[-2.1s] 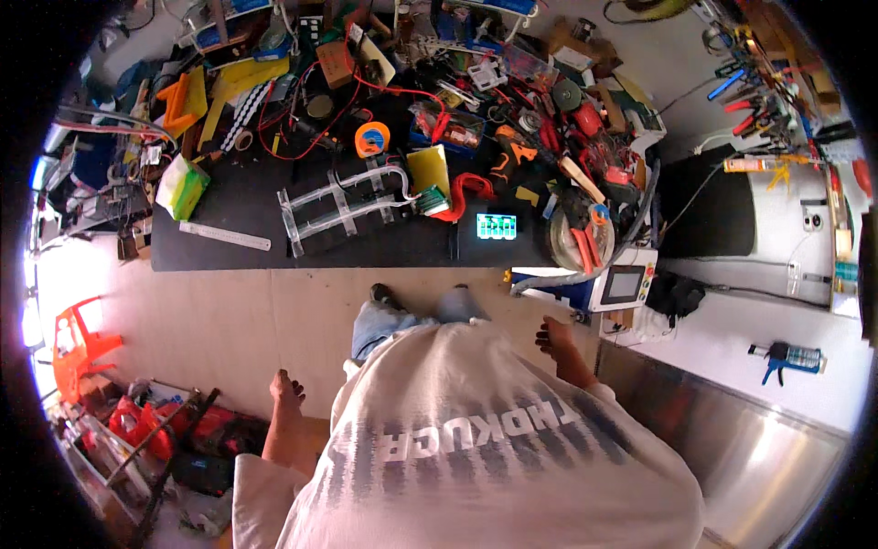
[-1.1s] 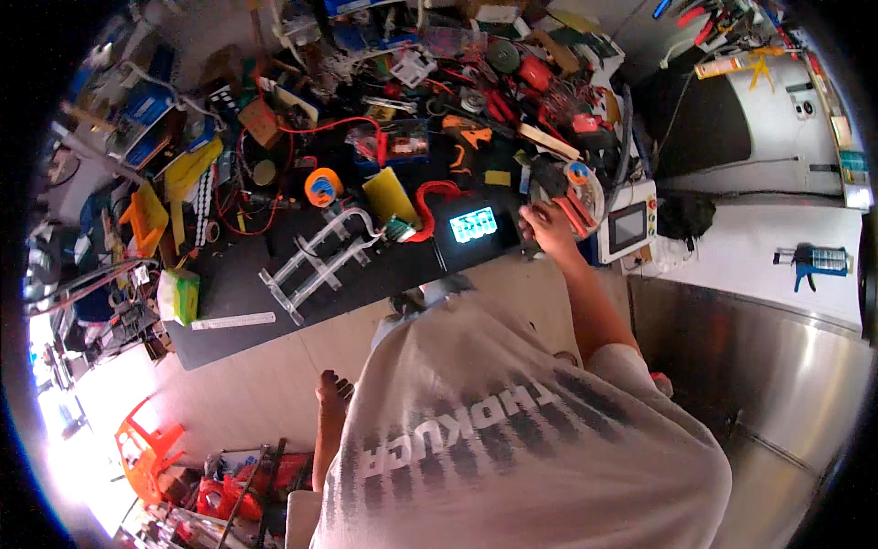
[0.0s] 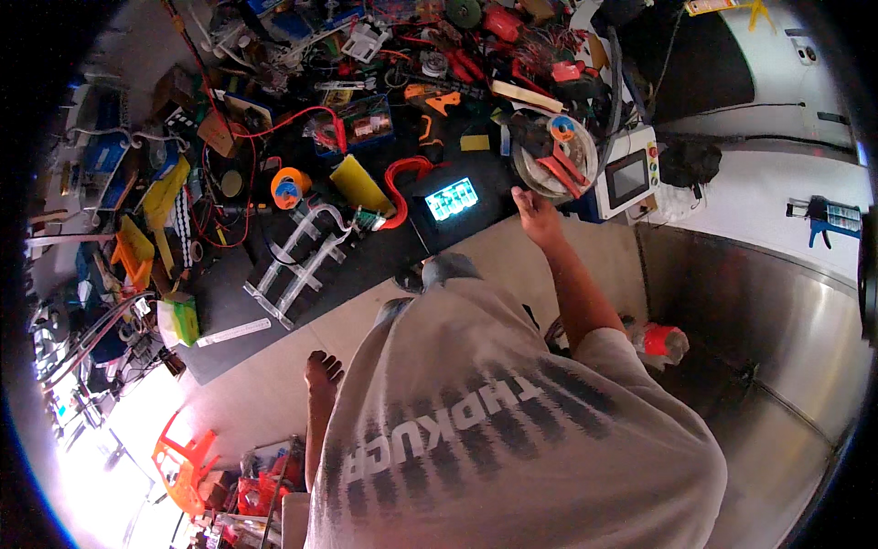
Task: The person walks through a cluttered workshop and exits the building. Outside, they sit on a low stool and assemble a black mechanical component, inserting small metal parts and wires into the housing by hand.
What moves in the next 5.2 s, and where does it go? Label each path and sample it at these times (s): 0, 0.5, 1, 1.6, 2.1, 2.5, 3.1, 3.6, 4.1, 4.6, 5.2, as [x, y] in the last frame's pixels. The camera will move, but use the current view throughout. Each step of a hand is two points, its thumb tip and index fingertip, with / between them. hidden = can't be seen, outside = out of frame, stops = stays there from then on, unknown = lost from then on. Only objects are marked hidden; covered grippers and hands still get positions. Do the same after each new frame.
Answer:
left hand: [318, 351]/[323, 351] [318, 355]/[320, 352] [320, 355]/[322, 352] [322, 353]/[324, 350] [325, 351]/[327, 348] [323, 355]/[326, 352] [366, 413]/[369, 417] [344, 456]/[347, 453] [312, 472]/[313, 470] [247, 496]/[249, 495] [193, 482]/[194, 483]
right hand: [514, 195]/[525, 207] [513, 197]/[519, 192] [518, 200]/[515, 185] [513, 190]/[521, 198] [514, 198]/[516, 181] [522, 196]/[523, 179] [262, 227]/[273, 212] [185, 415]/[186, 396] [175, 464]/[172, 455] [208, 393]/[217, 391] [124, 432]/[127, 428]

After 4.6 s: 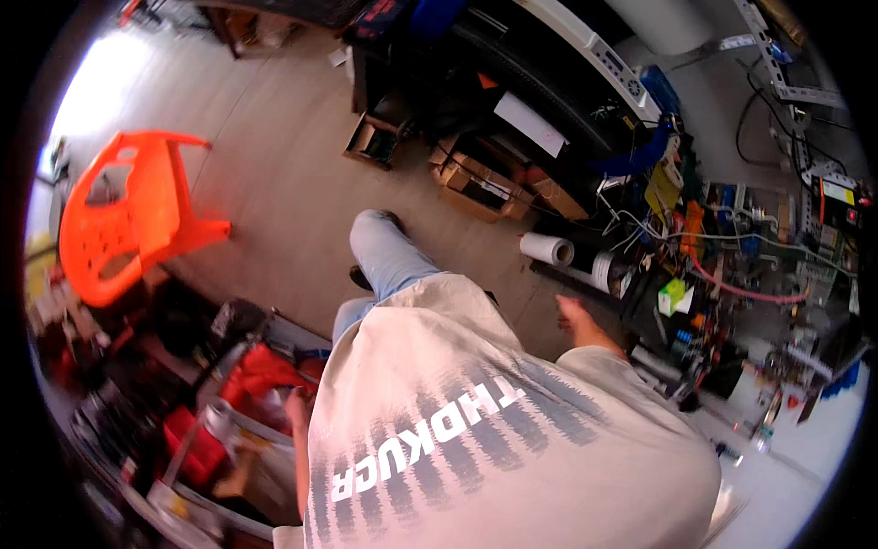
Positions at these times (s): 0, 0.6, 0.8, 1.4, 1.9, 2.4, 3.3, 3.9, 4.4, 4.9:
left hand: [295, 384]/[301, 385] [186, 266]/[187, 271] [174, 248]/[174, 253] [93, 160]/[97, 160] [93, 142]/[97, 140] unknown
right hand: [556, 295]/[557, 302] [256, 58]/[267, 66] [160, 40]/[169, 40] unknown

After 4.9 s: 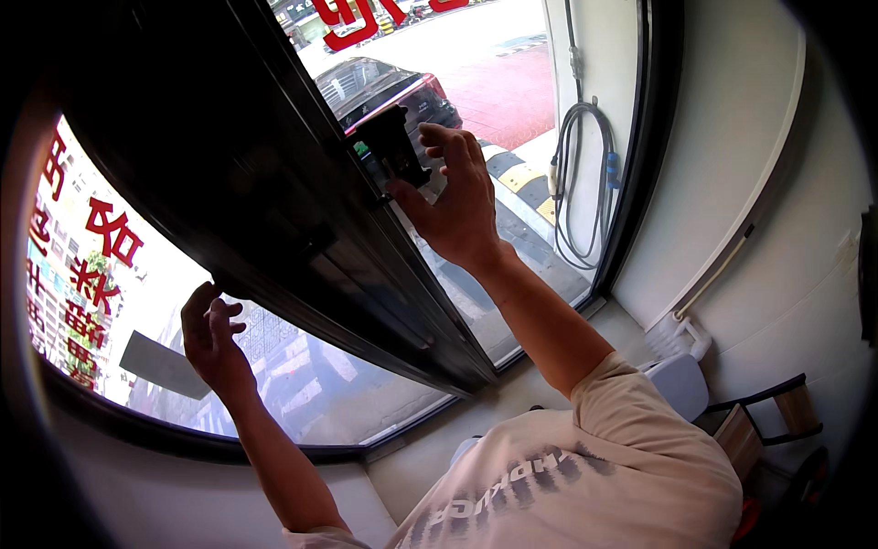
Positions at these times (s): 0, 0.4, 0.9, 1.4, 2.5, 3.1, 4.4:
black U-shaped lock shackle: [302, 226] [297, 220] [306, 211] [308, 213] [182, 388] [322, 431] [185, 229]
black lock body: [394, 148] [404, 146] [411, 133] [411, 146] [601, 315] [601, 476] [658, 457]
left hand: [216, 303]/[210, 286] [233, 279]/[234, 275] [232, 277]/[240, 269] [231, 277]/[239, 269] [141, 431]/[142, 418] [282, 425]/[282, 416] [109, 252]/[122, 243]
right hand: [400, 185]/[428, 134] [385, 172]/[413, 130] [387, 157]/[414, 121] [399, 173]/[405, 132] [607, 310]/[600, 302] [615, 474]/[605, 469] [667, 451]/[661, 453]

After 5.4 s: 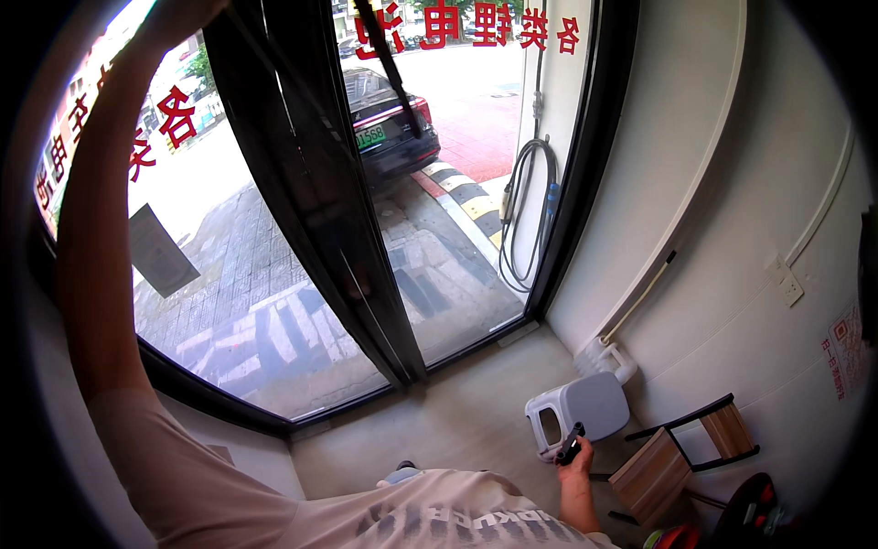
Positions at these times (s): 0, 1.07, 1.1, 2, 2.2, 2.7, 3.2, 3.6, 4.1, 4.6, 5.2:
black U-shaped lock shackle: [322, 41] [376, 45] [379, 45] [359, 93] [357, 121] [368, 151] [354, 170] [354, 170] hidden hidden hidden
black lock body: [569, 445] [580, 457] [579, 459] [572, 453] [570, 448] [566, 452] [571, 446] [574, 449] [597, 453] [606, 531] outside
left hand: outside outside outside [346, 39]/[351, 34] [337, 72]/[337, 69] [375, 93]/[366, 87] [311, 162]/[298, 163] [302, 163]/[299, 167] [324, 202]/[326, 201] [494, 399]/[490, 402] [535, 479]/[529, 478]
right hand: [579, 436]/[572, 440] [585, 453]/[579, 456] [585, 453]/[579, 455] [577, 448]/[574, 451] [575, 443]/[572, 446] [572, 446]/[569, 449] [579, 440]/[575, 441] [579, 443]/[575, 445] [597, 455]/[592, 459] [599, 525]/[596, 528] outside

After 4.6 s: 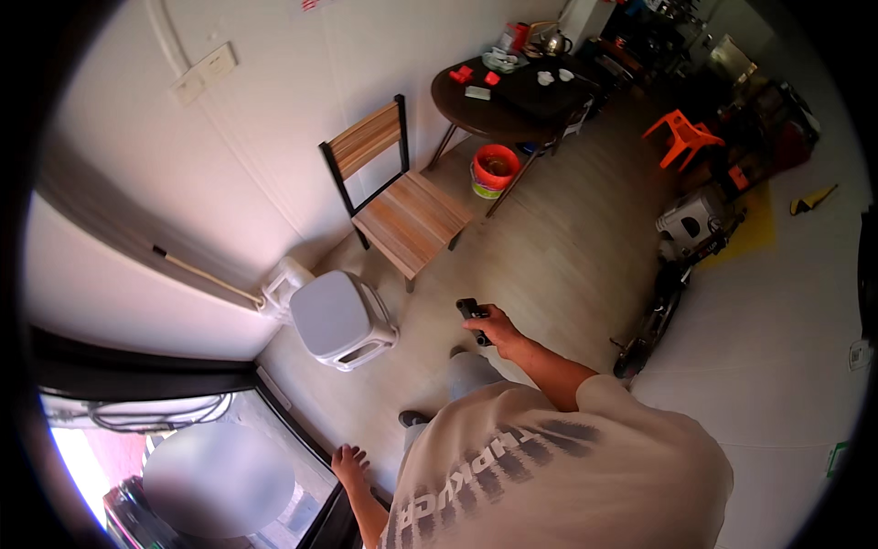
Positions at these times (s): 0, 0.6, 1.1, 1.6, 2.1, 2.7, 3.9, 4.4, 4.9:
black lock body: [475, 321] [556, 240] [469, 133] [443, 89] [446, 87] hidden hidden hidden hidden
left hand: [344, 449]/[348, 448] [419, 383]/[418, 385] [360, 305]/[364, 311] [565, 367]/[567, 365] [566, 381]/[564, 374] [536, 481]/[535, 473] outside outside outside
right hand: [467, 322]/[470, 317] [548, 241]/[548, 247] [465, 143]/[473, 143] [440, 92]/[453, 88] [444, 188]/[449, 186] [412, 259]/[421, 256] unknown

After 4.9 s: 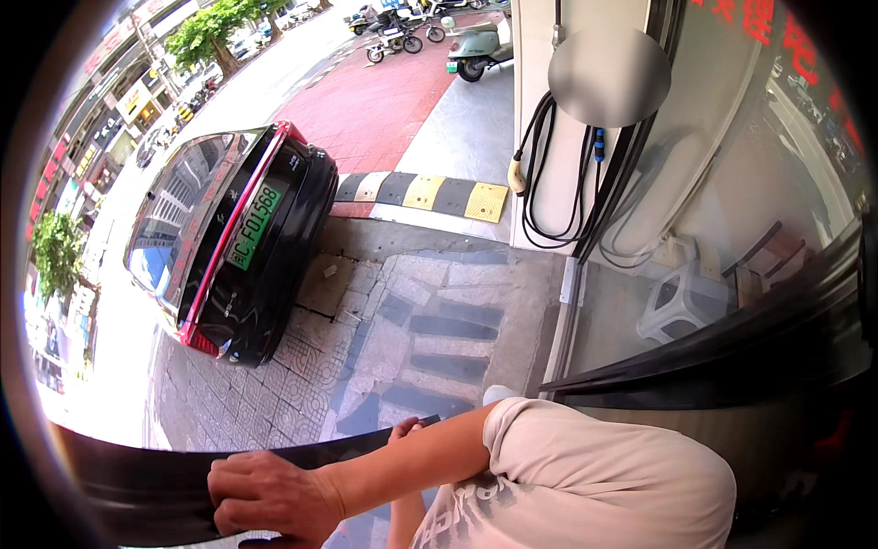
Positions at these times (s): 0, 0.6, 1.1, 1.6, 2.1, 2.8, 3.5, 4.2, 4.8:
left hand: [394, 418]/[393, 413] [395, 361]/[402, 371] [340, 229]/[345, 235] [334, 168]/[336, 171] [327, 144]/[330, 147] [350, 93]/[351, 99] [364, 47]/[363, 50] [396, 36]/[395, 40] [419, 22]/[419, 24]
right hand: [255, 547]/[247, 529] [429, 205]/[438, 203] [477, 189]/[485, 195] [452, 135]/[455, 143] [412, 77]/[414, 83] [405, 44]/[405, 49] [422, 66]/[420, 69] [447, 24]/[446, 26] [466, 11]/[465, 14]

